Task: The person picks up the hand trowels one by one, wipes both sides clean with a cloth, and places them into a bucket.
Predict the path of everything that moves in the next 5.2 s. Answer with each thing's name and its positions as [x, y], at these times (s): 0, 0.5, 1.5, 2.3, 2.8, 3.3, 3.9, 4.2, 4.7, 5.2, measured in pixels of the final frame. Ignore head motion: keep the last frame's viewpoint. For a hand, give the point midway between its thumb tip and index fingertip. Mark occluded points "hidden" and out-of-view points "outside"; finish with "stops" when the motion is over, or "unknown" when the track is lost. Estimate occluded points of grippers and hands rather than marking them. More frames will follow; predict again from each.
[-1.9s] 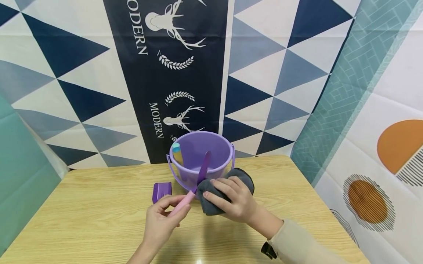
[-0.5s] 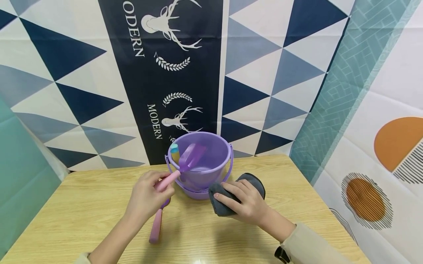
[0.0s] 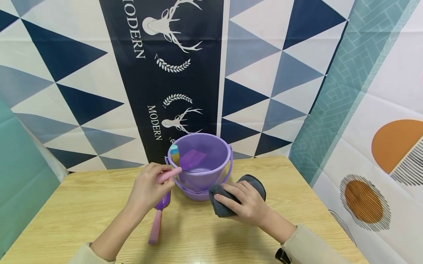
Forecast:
purple trowel with pink handle: [181, 168] [182, 163] [174, 162] [175, 157] stops
left hand: [178, 175] [179, 167] [177, 154] [178, 146] [179, 145] [180, 147] [181, 149] stops

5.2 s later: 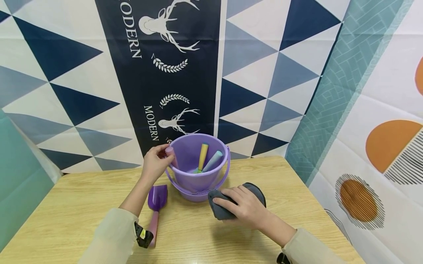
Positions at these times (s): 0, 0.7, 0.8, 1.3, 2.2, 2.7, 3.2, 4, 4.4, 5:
left hand: [178, 150] [171, 157] [168, 160] [160, 177] [159, 207] [162, 218] [159, 219] [155, 215] [153, 216] [152, 224]

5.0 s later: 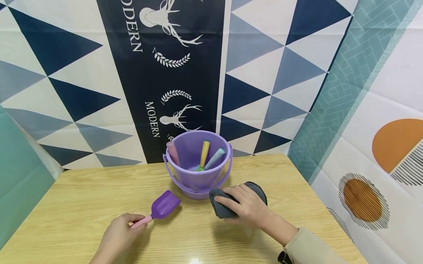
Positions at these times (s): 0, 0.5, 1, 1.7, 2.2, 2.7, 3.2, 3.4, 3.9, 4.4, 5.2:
purple trowel with pink handle: [152, 216] [159, 221] [172, 224] [186, 220] [188, 218] [184, 216] [188, 215] [186, 215] [189, 212] [188, 208] [187, 208]
dark grey cloth: [236, 200] [235, 199] [224, 202] [217, 208] [221, 207] [230, 200] [227, 203] [231, 202] [224, 208] [236, 202] [232, 206]
left hand: [154, 222] [161, 227] [171, 229] [186, 226] [187, 226] [183, 225] [187, 223] [185, 224] [188, 219] [187, 215] [185, 215]

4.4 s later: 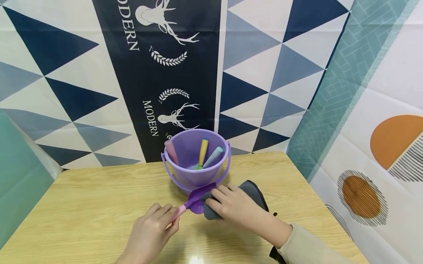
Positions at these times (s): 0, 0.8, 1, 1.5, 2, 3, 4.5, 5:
purple trowel with pink handle: [186, 206] [185, 206] [181, 207] [190, 212] [187, 208] [187, 205] [182, 204] [193, 200]
dark grey cloth: [234, 200] [230, 204] [239, 200] [223, 205] [232, 198] [236, 198] [243, 192] [228, 191]
left hand: [184, 213] [183, 214] [180, 213] [188, 219] [186, 216] [186, 213] [181, 214] [193, 210]
right hand: [218, 210] [215, 214] [222, 210] [208, 214] [217, 206] [220, 206] [233, 188] [226, 189]

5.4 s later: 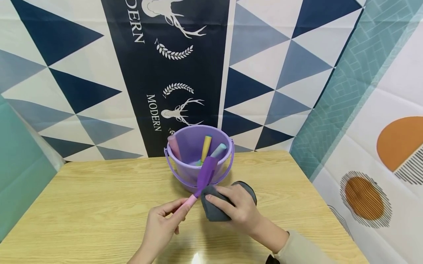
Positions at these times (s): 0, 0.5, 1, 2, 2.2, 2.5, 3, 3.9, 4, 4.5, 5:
dark grey cloth: [227, 201] [233, 183] [227, 197] [228, 192] [237, 180] [236, 179] [228, 187] [229, 187] [225, 190] [233, 174] [227, 186]
left hand: [197, 203] [201, 206] [196, 205] [197, 208] [198, 208] [200, 211] [193, 209] [199, 209] [196, 206] [197, 207] [192, 203]
right hand: [216, 204] [232, 182] [219, 199] [226, 192] [238, 176] [237, 175] [228, 186] [229, 179] [227, 183] [233, 170] [214, 189]

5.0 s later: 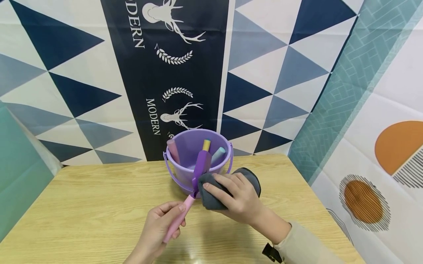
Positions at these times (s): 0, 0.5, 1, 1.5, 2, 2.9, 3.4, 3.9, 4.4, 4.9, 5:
purple trowel with pink handle: [194, 194] [195, 194] [192, 191] [188, 182] [182, 172] [180, 166] [177, 163] [175, 158] [175, 155] [177, 153] [179, 154]
dark grey cloth: [227, 189] [232, 177] [225, 187] [226, 194] [229, 195] [231, 201] [233, 203] stops
left hand: [192, 207] [190, 206] [189, 203] [182, 198] [175, 183] [173, 171] [174, 162] [179, 155] [182, 150] [185, 145] [186, 145]
right hand: [213, 192] [218, 178] [210, 192] [212, 201] [215, 203] [217, 212] [218, 213] [220, 213] stops

